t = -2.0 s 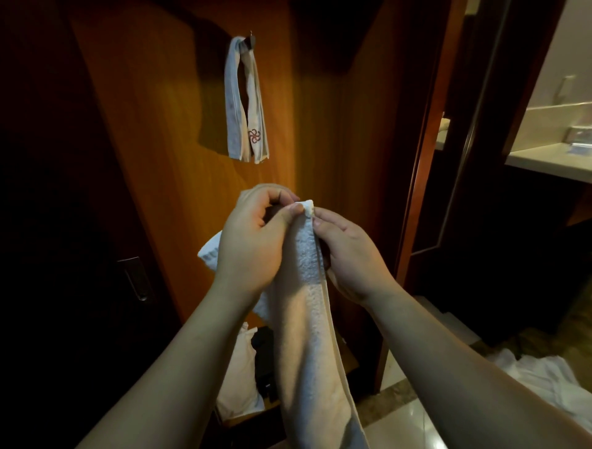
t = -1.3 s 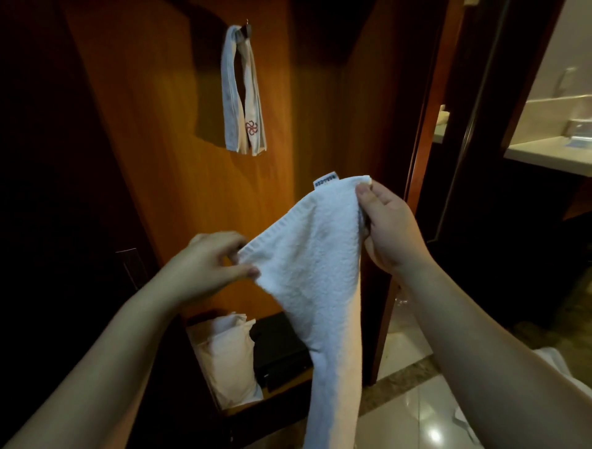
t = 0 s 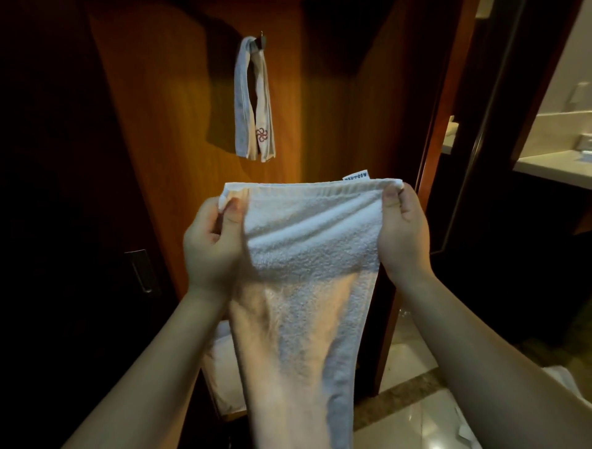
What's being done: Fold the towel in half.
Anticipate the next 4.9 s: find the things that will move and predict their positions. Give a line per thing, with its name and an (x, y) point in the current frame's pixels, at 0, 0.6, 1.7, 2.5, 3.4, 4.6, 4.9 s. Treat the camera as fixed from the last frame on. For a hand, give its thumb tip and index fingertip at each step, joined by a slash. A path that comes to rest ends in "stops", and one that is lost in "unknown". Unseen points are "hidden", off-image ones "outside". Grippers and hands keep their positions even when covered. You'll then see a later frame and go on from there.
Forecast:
white towel with red flower logo: (303, 310) (312, 307) (307, 337) (305, 342) (307, 354) (335, 293) (307, 301)
left hand: (232, 198)/(243, 212) (228, 195)/(242, 223) (248, 234)/(262, 239) (277, 277)/(293, 276) (283, 276)/(315, 256) (325, 227)/(335, 228) (296, 200)/(295, 203)
right hand: (391, 179)/(369, 192) (392, 184)/(369, 191) (352, 236)/(336, 238) (321, 279)/(311, 272) (302, 283)/(313, 251) (355, 236)/(326, 258) (347, 254)/(299, 277)

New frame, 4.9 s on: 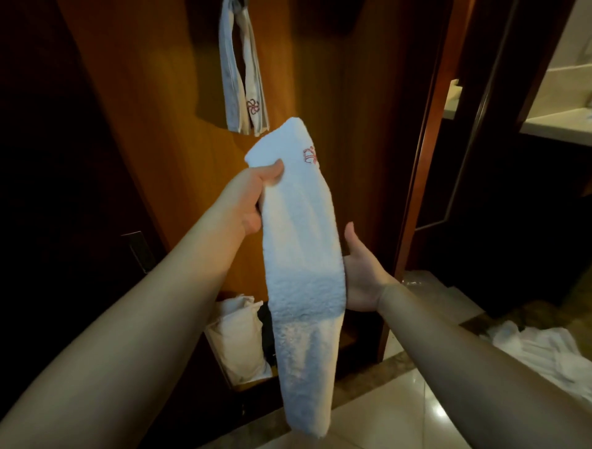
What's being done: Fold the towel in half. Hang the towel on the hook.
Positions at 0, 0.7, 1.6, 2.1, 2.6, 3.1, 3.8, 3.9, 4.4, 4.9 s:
white towel with red flower logo: (303, 273) (311, 292) (275, 90) (246, 44) (249, 33) outside outside outside outside (252, 56)
left hand: (287, 169)/(287, 173) (266, 161)/(280, 177) (231, 136)/(256, 134) (216, 92)/(264, 108) (199, 37)/(222, 46) outside outside/(209, 1) outside/(208, 3) (217, 3)/(214, 17) (249, 82)/(254, 102)
right hand: (342, 223)/(295, 249) (321, 250)/(288, 262) (286, 43)/(272, 79) outside/(257, 20) outside/(313, 18) outside outside/(273, 7) outside/(270, 13) (264, 4)/(266, 25) (266, 75)/(270, 92)

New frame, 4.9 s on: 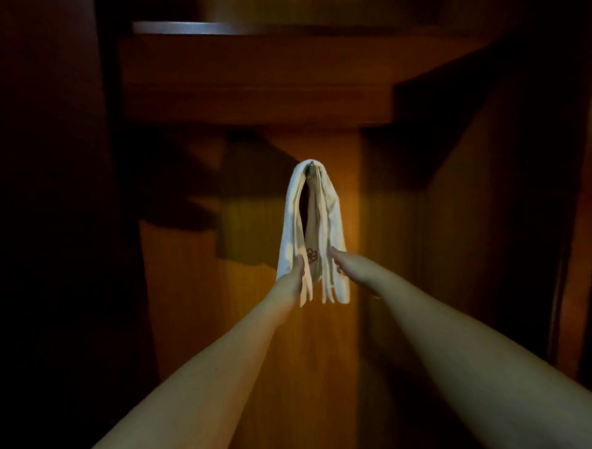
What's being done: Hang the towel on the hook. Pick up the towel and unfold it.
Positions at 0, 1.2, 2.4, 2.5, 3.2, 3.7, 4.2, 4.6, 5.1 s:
left hand: (303, 252)/(308, 266) outside outside outside unknown
right hand: (325, 243)/(329, 254) outside unknown

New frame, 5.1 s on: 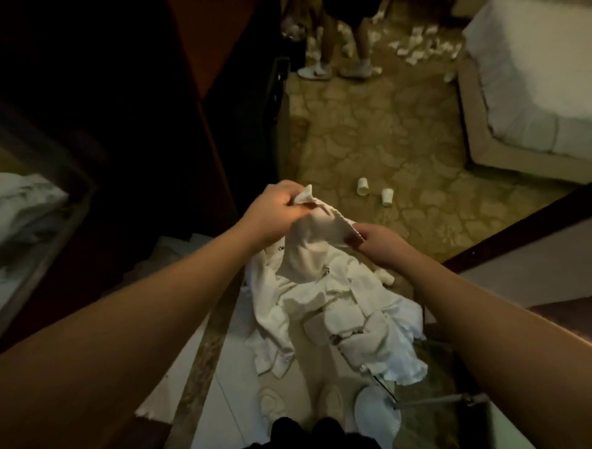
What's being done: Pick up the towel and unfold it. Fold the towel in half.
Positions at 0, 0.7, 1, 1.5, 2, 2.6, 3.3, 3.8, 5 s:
white towel with red flower logo: (307, 250) outside hidden hidden hidden hidden hidden hidden hidden
right hand: (349, 240)/(343, 240) (314, 305)/(319, 303) outside unknown

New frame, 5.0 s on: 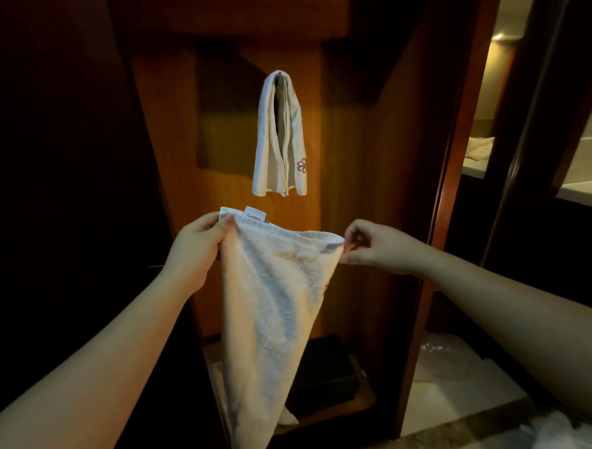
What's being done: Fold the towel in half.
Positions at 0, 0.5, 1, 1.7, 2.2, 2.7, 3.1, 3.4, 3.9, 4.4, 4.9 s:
white towel with red flower logo: (268, 315) (251, 330) (253, 342) (267, 328) (292, 344) (286, 366) (302, 384) (295, 408) (289, 430) (295, 429) outside
left hand: (230, 212)/(242, 213) (234, 219)/(247, 222) (215, 238)/(227, 239) (199, 219)/(215, 218) (215, 238)/(231, 237) (217, 281)/(231, 277) (229, 323)/(244, 326) (242, 348)/(256, 352) (271, 383)/(282, 373) (248, 364)/(256, 359) (272, 396)/(275, 376)
right hand: (336, 259)/(341, 245) (292, 267)/(284, 227) (308, 272)/(311, 263) (332, 208)/(326, 214) (341, 227)/(331, 231) (343, 265)/(320, 267) (330, 303)/(311, 310) (331, 339)/(321, 350) (299, 395)/(285, 390) (346, 349)/(325, 353) unknown

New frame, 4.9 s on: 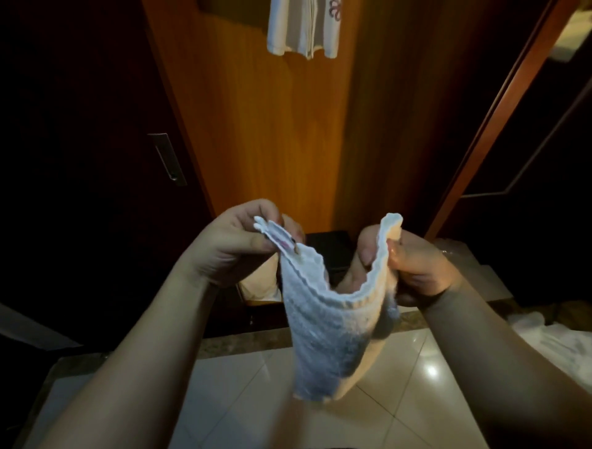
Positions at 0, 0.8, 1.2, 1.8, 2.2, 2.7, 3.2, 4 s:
white towel with red flower logo: (333, 319) (341, 272) (354, 259) (364, 282) (365, 248) (337, 213) (310, 194) (345, 200)
left hand: (283, 256)/(287, 240) (317, 188)/(315, 149) (323, 214)/(316, 210) (292, 106)/(309, 145) (365, 188)/(360, 178) (353, 104)/(356, 105) (298, 31)/(293, 45) (319, 10)/(306, 26)

